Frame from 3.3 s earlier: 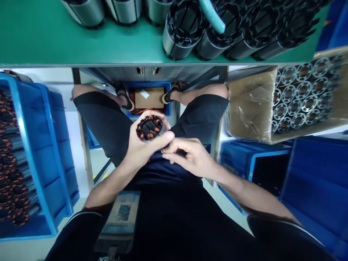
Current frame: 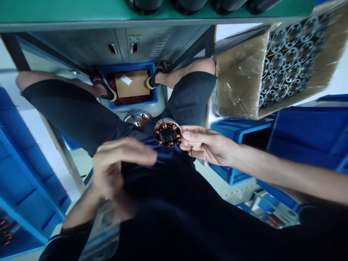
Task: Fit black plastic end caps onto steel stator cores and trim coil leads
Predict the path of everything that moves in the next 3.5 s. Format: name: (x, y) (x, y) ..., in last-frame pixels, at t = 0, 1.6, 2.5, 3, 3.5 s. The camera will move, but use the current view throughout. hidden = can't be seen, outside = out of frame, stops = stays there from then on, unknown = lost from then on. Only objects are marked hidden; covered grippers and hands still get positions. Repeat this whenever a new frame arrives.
copper-wound stator with black end cap: (167, 133) hidden (129, 153) (130, 137) (106, 154)

